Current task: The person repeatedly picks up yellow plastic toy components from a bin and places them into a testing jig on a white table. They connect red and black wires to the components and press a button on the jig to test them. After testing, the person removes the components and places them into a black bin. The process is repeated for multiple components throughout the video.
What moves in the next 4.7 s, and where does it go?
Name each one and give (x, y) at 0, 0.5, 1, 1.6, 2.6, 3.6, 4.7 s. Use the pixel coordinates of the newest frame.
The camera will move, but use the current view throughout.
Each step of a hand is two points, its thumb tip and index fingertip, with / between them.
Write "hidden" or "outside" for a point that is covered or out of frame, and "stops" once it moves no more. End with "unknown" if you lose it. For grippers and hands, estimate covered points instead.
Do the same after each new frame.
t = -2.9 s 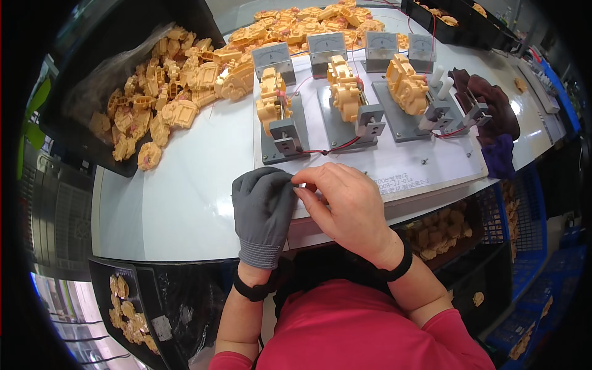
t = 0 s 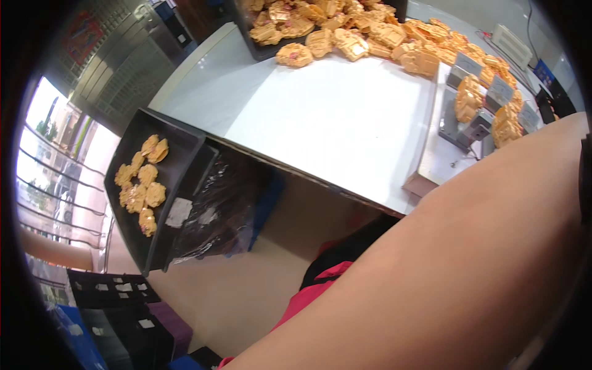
right hand: (563, 172)/(563, 156) (575, 200)/(576, 192) unknown

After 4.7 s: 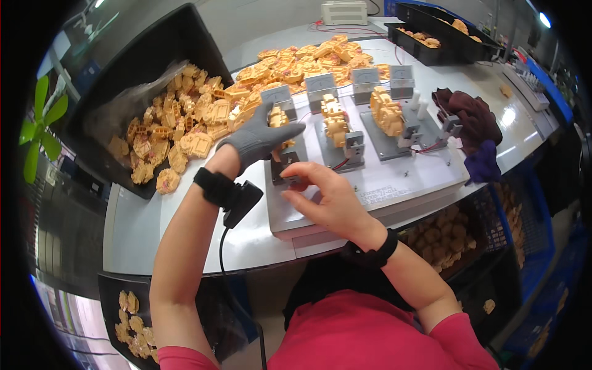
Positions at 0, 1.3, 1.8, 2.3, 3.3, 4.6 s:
yellow plastic toy gearbox: (279, 125) (447, 328) hidden hidden hidden hidden
left hand: (295, 128)/(268, 109) outside outside outside (252, 235)/(247, 223) (232, 236)/(230, 228)
right hand: (287, 198)/(285, 174) (460, 316)/(467, 319) (465, 269)/(469, 266) (464, 222)/(461, 217) (375, 171)/(370, 168) (365, 194)/(367, 185)

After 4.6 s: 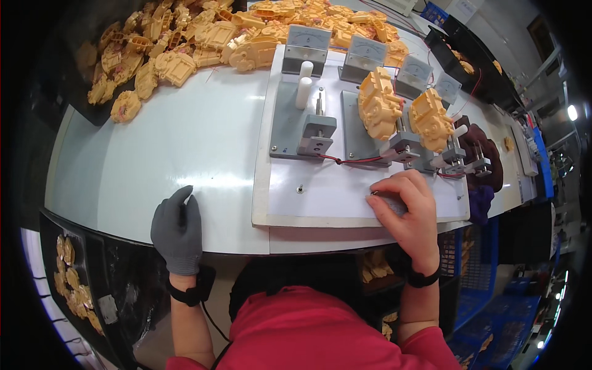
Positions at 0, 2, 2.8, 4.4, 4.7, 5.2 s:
yellow plastic toy gearbox: (379, 104) (370, 116) (67, 268) hidden hidden hidden
left hand: (188, 200)/(187, 190) (353, 125)/(388, 110) (79, 266)/(68, 256) (237, 207)/(235, 187) (246, 209)/(228, 188) (245, 210)/(227, 187)
right hand: (372, 200)/(379, 191) (374, 176)/(386, 151) (375, 178)/(391, 139) (421, 200)/(424, 192) stops

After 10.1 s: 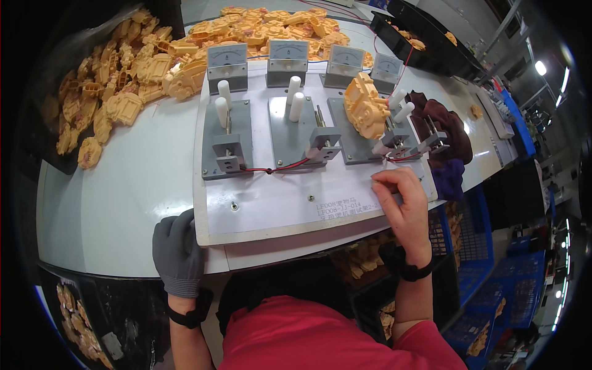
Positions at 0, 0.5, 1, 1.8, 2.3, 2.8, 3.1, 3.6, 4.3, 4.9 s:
left hand: (204, 231)/(187, 213) (197, 229)/(191, 211) (196, 227)/(192, 211) (199, 233)/(187, 216) (187, 238)/(178, 228) (180, 240)/(162, 232) (176, 243)/(160, 234) (177, 246)/(163, 236) (187, 239)/(170, 222) (199, 236)/(182, 218)
right hand: (378, 186)/(379, 180) (374, 187)/(379, 183) (372, 188)/(379, 184) (371, 192)/(377, 186) (361, 198)/(368, 188) (366, 202)/(370, 193) (373, 203)/(371, 194) (361, 201)/(369, 192) (368, 195)/(372, 188) (370, 195)/(374, 186)

